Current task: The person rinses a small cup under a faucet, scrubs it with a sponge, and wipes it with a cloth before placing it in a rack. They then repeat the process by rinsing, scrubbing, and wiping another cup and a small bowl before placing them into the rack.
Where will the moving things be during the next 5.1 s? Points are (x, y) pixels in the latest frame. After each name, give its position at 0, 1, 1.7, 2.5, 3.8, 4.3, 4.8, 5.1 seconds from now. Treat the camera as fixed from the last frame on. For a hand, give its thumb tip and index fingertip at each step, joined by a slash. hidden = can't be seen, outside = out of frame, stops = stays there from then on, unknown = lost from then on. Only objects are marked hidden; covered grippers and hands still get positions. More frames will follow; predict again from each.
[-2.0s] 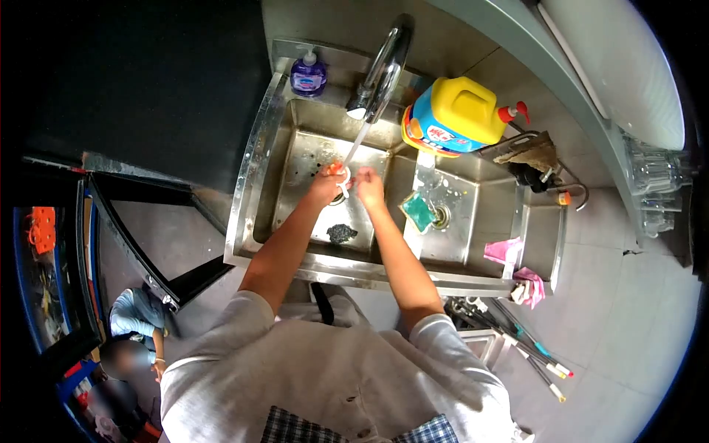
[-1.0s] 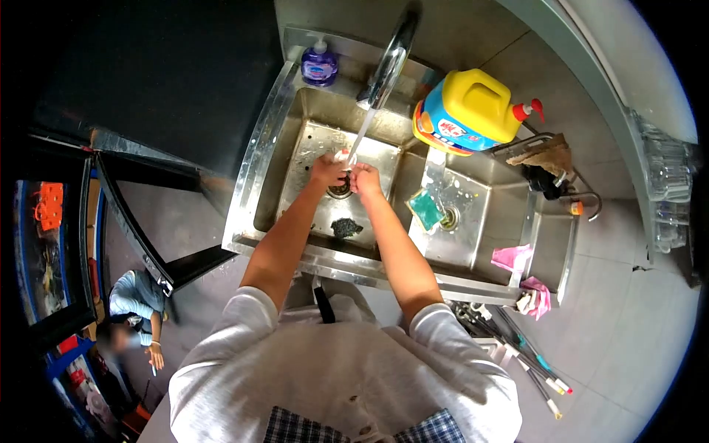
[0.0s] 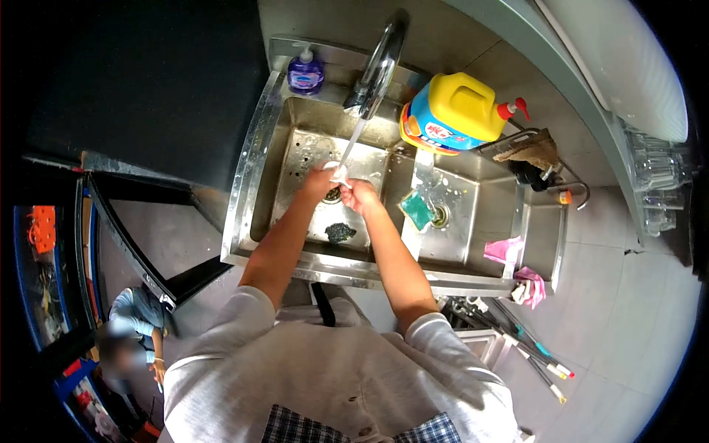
green and yellow sponge: (417, 210) (384, 182) (371, 137) (357, 119) (362, 169) (352, 186) (366, 172) (337, 178)
left hand: (336, 170)/(336, 163) (335, 158)/(344, 154) (326, 169)/(336, 168) (331, 156)/(342, 155) (344, 163)/(353, 159) (340, 167)/(351, 167) (332, 164)/(347, 163) (325, 160)/(338, 160)
right hand: (346, 180)/(344, 183) (383, 183)/(394, 166) (367, 144)/(377, 126) (353, 127)/(355, 118) (354, 177)/(355, 171) (353, 172)/(345, 174) (376, 162)/(366, 160) (339, 202)/(338, 179)

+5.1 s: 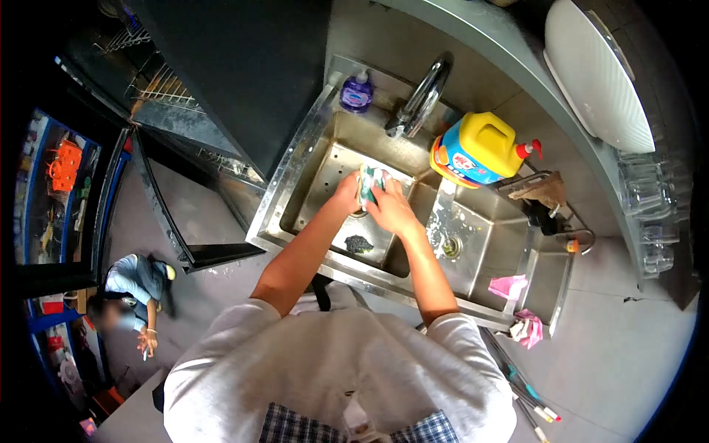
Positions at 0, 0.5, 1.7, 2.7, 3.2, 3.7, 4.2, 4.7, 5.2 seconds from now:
small white cup: (364, 184) (377, 178) (379, 220) (395, 197) (397, 192) (387, 172) (398, 177) (402, 190) (393, 201)
green and yellow sponge: (373, 184) (385, 183) (405, 234) (400, 204) (398, 192) (417, 183) (417, 192) (414, 189) (406, 201)
left hand: (365, 168)/(376, 170) (369, 165)/(381, 168) (394, 199)/(401, 217) (390, 189)/(385, 189) (393, 180)/(391, 178) (400, 177)/(403, 171) (399, 185)/(404, 166) (393, 194)/(400, 184) (391, 197)/(389, 189)
right hand: (373, 203)/(375, 184) (384, 192)/(380, 186) (410, 235)/(406, 208) (389, 205)/(390, 206) (394, 183)/(389, 186) (423, 180)/(425, 174) (417, 183)/(405, 182) (409, 193)/(411, 185) (399, 204)/(397, 201)

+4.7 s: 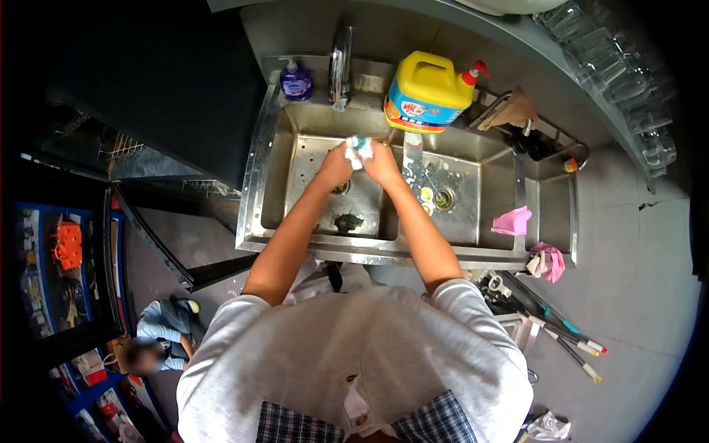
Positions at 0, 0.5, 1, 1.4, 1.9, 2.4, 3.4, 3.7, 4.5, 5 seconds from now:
small white cup: (353, 154) (348, 167) (347, 157) (343, 149) (342, 158) (353, 163) (351, 160) (351, 161) (348, 151) (338, 154)
green and yellow sponge: (361, 148) (357, 163) (355, 152) (352, 140) (362, 152) (361, 145) (367, 157) (375, 165) (399, 162) (399, 162)
left hand: (346, 161)/(351, 150) (344, 164)/(341, 157) (344, 164)/(341, 161) (342, 151)/(347, 147) (336, 161)/(336, 162) (346, 167)/(342, 165) (347, 157)/(351, 161) (347, 156)/(348, 160) (344, 152)/(351, 143) (330, 147)/(337, 144)
right hand: (361, 154)/(361, 147) (356, 169)/(353, 166) (354, 161)/(356, 154) (351, 149)/(350, 145) (369, 144)/(362, 148) (363, 144)/(362, 141) (369, 160)/(365, 155) (373, 168)/(370, 162) (364, 109)/(365, 100) (343, 119)/(343, 113)

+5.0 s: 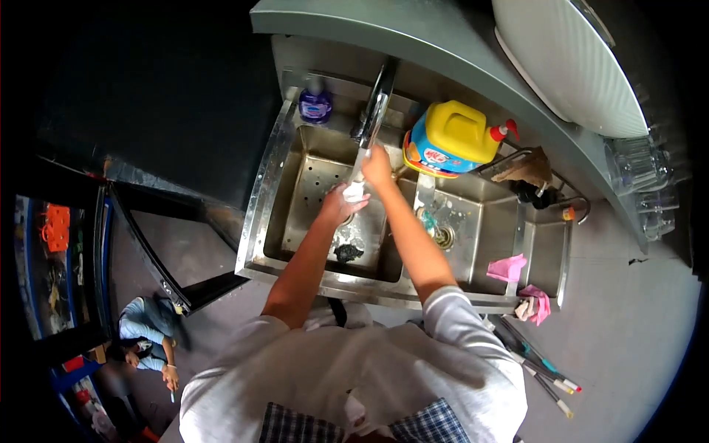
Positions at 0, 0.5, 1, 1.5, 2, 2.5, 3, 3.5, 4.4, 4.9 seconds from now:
small white cup: (353, 193) (337, 194) (352, 188) (350, 194) (350, 186) (351, 188) (350, 193) (347, 186) stops
left hand: (345, 184)/(353, 181) (339, 191)/(343, 186) (350, 182)/(354, 181) (344, 181)/(350, 183) (353, 180)/(359, 181) (350, 188)/(354, 182) (341, 189)/(345, 181) (339, 186)/(345, 173) (348, 180)/(349, 175) (358, 168)/(350, 174)
right hand: (365, 158)/(365, 151) (344, 172)/(343, 171) (416, 194)/(423, 190) (431, 209)/(440, 206) (351, 178)/(354, 177) (359, 182)/(362, 187) (357, 189)/(361, 193) (353, 185)/(353, 188) (352, 196)/(352, 201) (356, 189)/(356, 201)

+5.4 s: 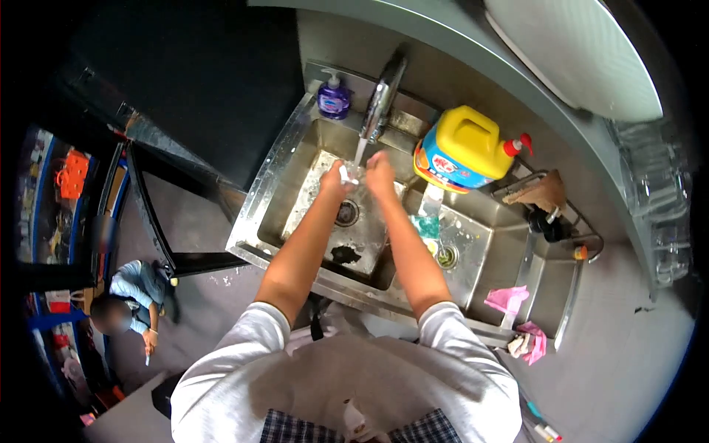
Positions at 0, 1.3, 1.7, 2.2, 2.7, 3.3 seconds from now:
small white cup: (347, 174) (329, 236) (289, 215) (207, 155) (221, 147) (213, 150)
left hand: (343, 160)/(347, 164) (257, 230)/(255, 217) (184, 257)/(181, 253) (184, 305)/(183, 299) (175, 310)/(174, 306) (160, 298)/(162, 297)
right hand: (367, 158)/(372, 155) (339, 233)/(344, 241) (302, 222)/(311, 227) (218, 160)/(226, 163) (229, 149)/(236, 150) (211, 166)/(218, 163)

